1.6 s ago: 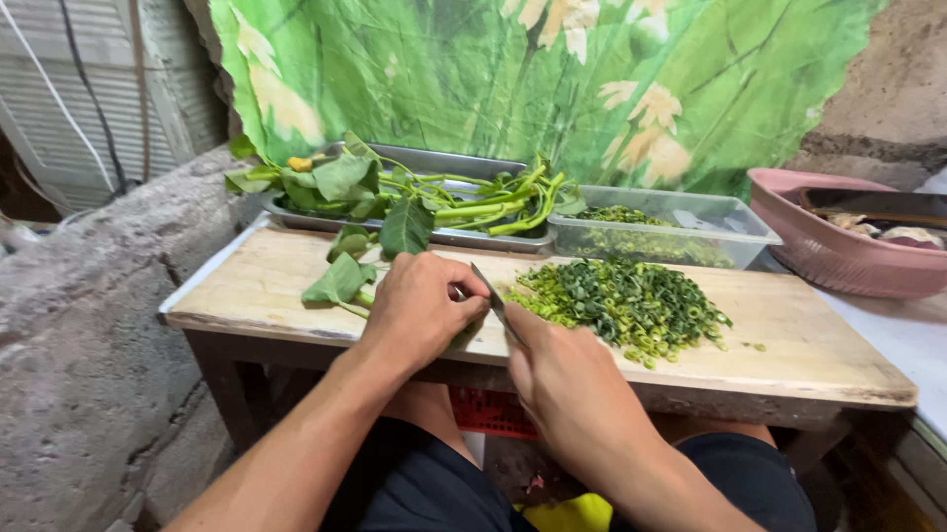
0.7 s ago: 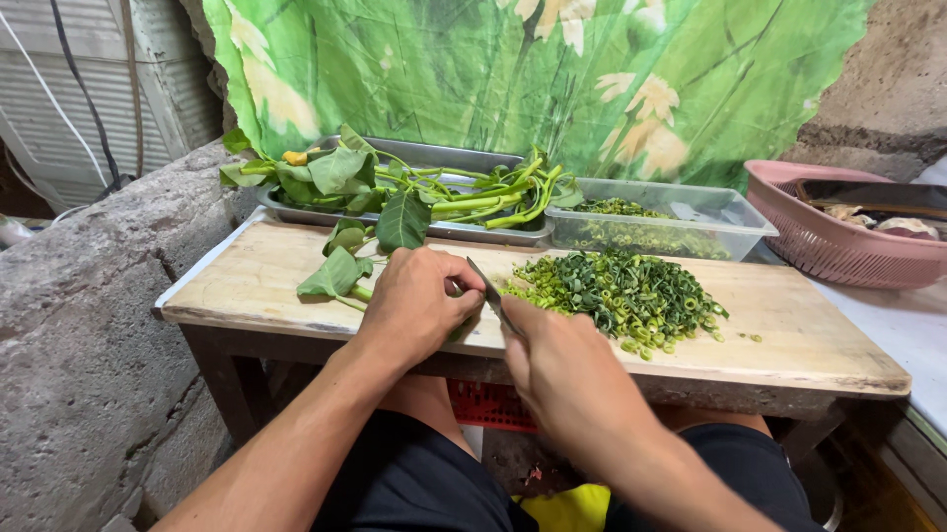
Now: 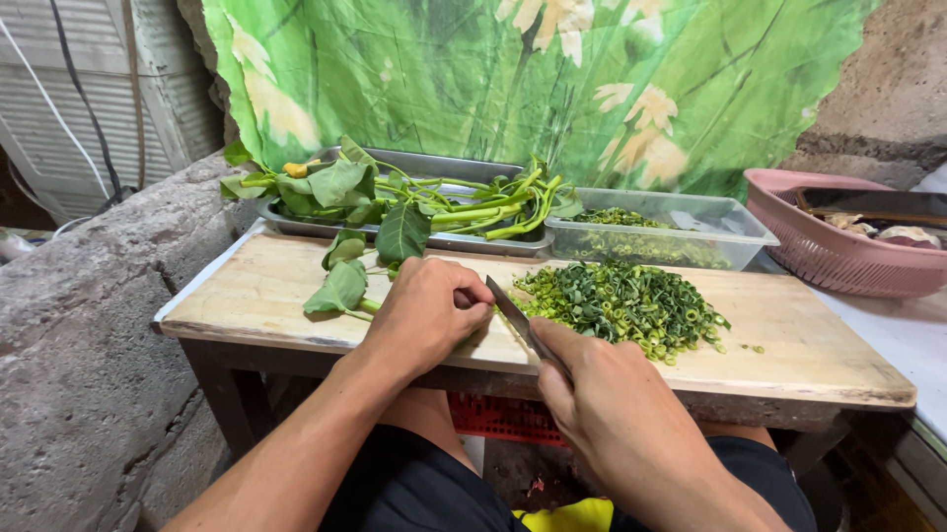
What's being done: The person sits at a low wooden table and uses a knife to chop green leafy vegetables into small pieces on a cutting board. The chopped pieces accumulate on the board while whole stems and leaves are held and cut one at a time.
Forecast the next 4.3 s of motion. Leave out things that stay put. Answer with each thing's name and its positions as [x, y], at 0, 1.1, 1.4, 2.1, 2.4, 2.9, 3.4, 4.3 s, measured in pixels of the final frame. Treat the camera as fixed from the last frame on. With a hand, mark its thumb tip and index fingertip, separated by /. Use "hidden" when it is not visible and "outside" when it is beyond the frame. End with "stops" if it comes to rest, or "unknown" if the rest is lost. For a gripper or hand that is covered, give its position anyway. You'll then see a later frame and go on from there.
kitchen knife: [524, 327] [508, 318] [519, 335] [498, 317] [523, 335] [510, 323] [525, 322] [522, 324]
right hand: [544, 366]/[531, 332] [517, 348]/[515, 328] [538, 379]/[526, 332] [504, 347]/[505, 331] [543, 376]/[531, 344] [520, 356]/[517, 330] [535, 358]/[530, 327] [539, 360]/[533, 342]

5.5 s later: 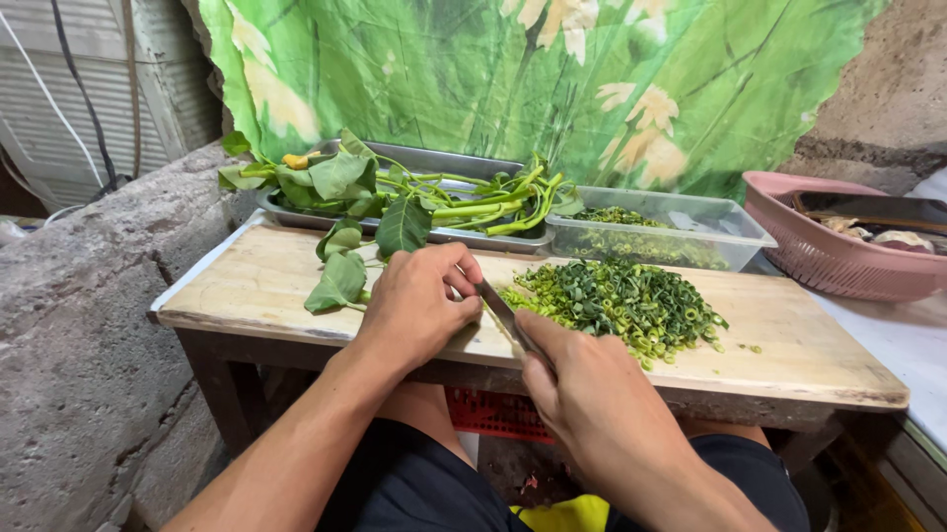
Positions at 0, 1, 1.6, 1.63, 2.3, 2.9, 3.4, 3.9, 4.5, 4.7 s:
kitchen knife: [511, 325] [518, 319] [520, 324] [521, 323] [501, 308] [519, 319] [504, 316] [516, 325] [501, 314] [513, 329]
right hand: [521, 350]/[513, 322] [525, 349]/[519, 325] [538, 364]/[526, 338] [539, 362]/[527, 335] [510, 344]/[509, 337] [528, 350]/[523, 319] [513, 350]/[515, 340] [533, 365]/[519, 333] [511, 347]/[512, 337] [522, 367]/[512, 337]

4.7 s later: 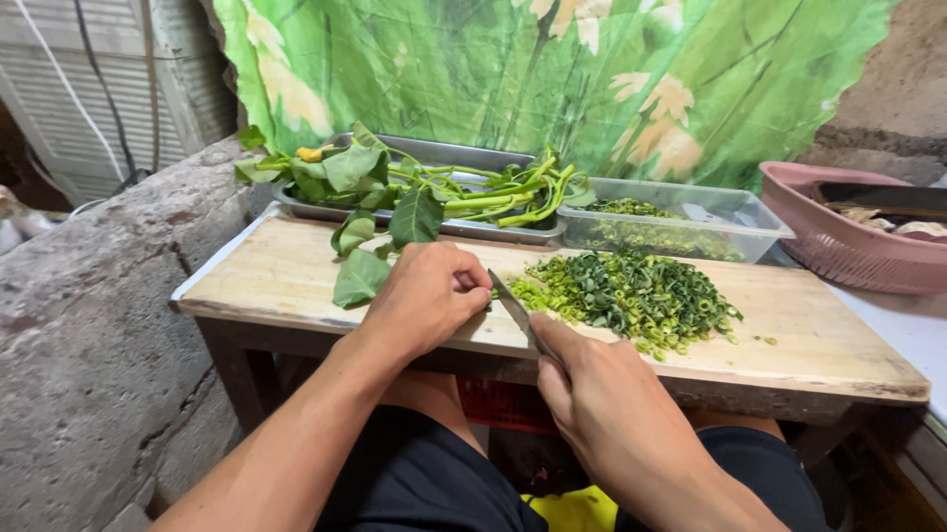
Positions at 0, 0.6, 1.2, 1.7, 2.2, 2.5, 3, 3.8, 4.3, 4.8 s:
kitchen knife: [525, 321] [510, 303] [522, 314] [522, 319] [515, 306] [517, 309] [518, 311] [527, 309] [523, 314] [499, 299]
right hand: [534, 358]/[524, 328] [517, 337]/[516, 320] [536, 347]/[527, 325] [535, 361]/[526, 327] [529, 339]/[524, 325] [536, 357]/[527, 323] [535, 347]/[522, 311] [539, 337]/[532, 307] [537, 347]/[530, 315] [506, 331]/[506, 314]

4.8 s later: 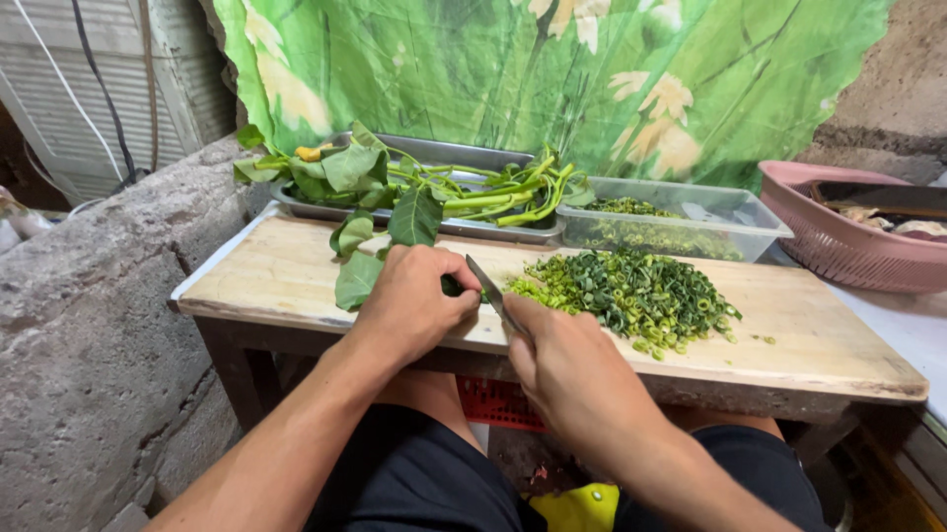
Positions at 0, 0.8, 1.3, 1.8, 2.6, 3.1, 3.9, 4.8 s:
kitchen knife: [497, 299] [517, 312] [518, 318] [506, 303] [508, 308] [527, 305] [517, 314] [500, 299]
right hand: [504, 331]/[504, 314] [530, 349]/[522, 321] [539, 358]/[526, 317] [518, 337]/[514, 316] [524, 344]/[514, 322] [544, 347]/[536, 309] [539, 352]/[524, 316] [513, 338]/[512, 321]

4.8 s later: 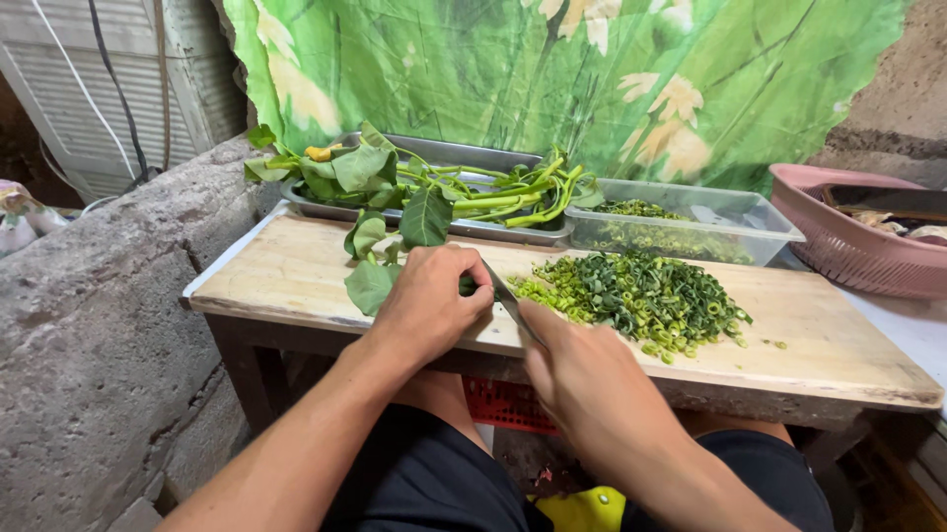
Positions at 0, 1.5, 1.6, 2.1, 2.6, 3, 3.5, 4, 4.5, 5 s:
kitchen knife: [511, 301] [524, 313] [525, 314] [523, 321] [526, 306] [504, 299] [534, 309] [505, 293] [529, 308] [502, 293]
right hand: [524, 340]/[523, 323] [549, 355]/[533, 317] [543, 355]/[527, 324] [542, 365]/[528, 324] [543, 345]/[534, 311] [508, 327]/[508, 312] [551, 348]/[542, 304] [513, 331]/[518, 324] [546, 345]/[537, 306] [516, 334]/[516, 323]

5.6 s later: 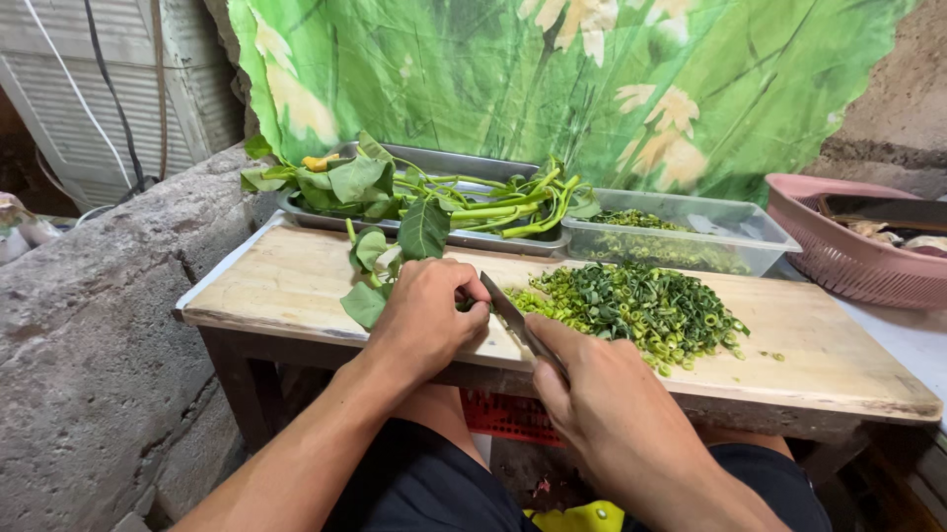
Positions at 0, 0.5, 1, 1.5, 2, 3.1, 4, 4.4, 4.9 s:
kitchen knife: [519, 324] [506, 316] [520, 325] [500, 314] [518, 328] [504, 318] [518, 324] [505, 318] [521, 322]
right hand: [532, 358]/[519, 330] [519, 354]/[520, 340] [537, 365]/[526, 326] [512, 350]/[514, 340] [537, 371]/[527, 329] [524, 358]/[512, 324] [538, 360]/[524, 326] [521, 360]/[517, 333] [543, 364]/[529, 320]

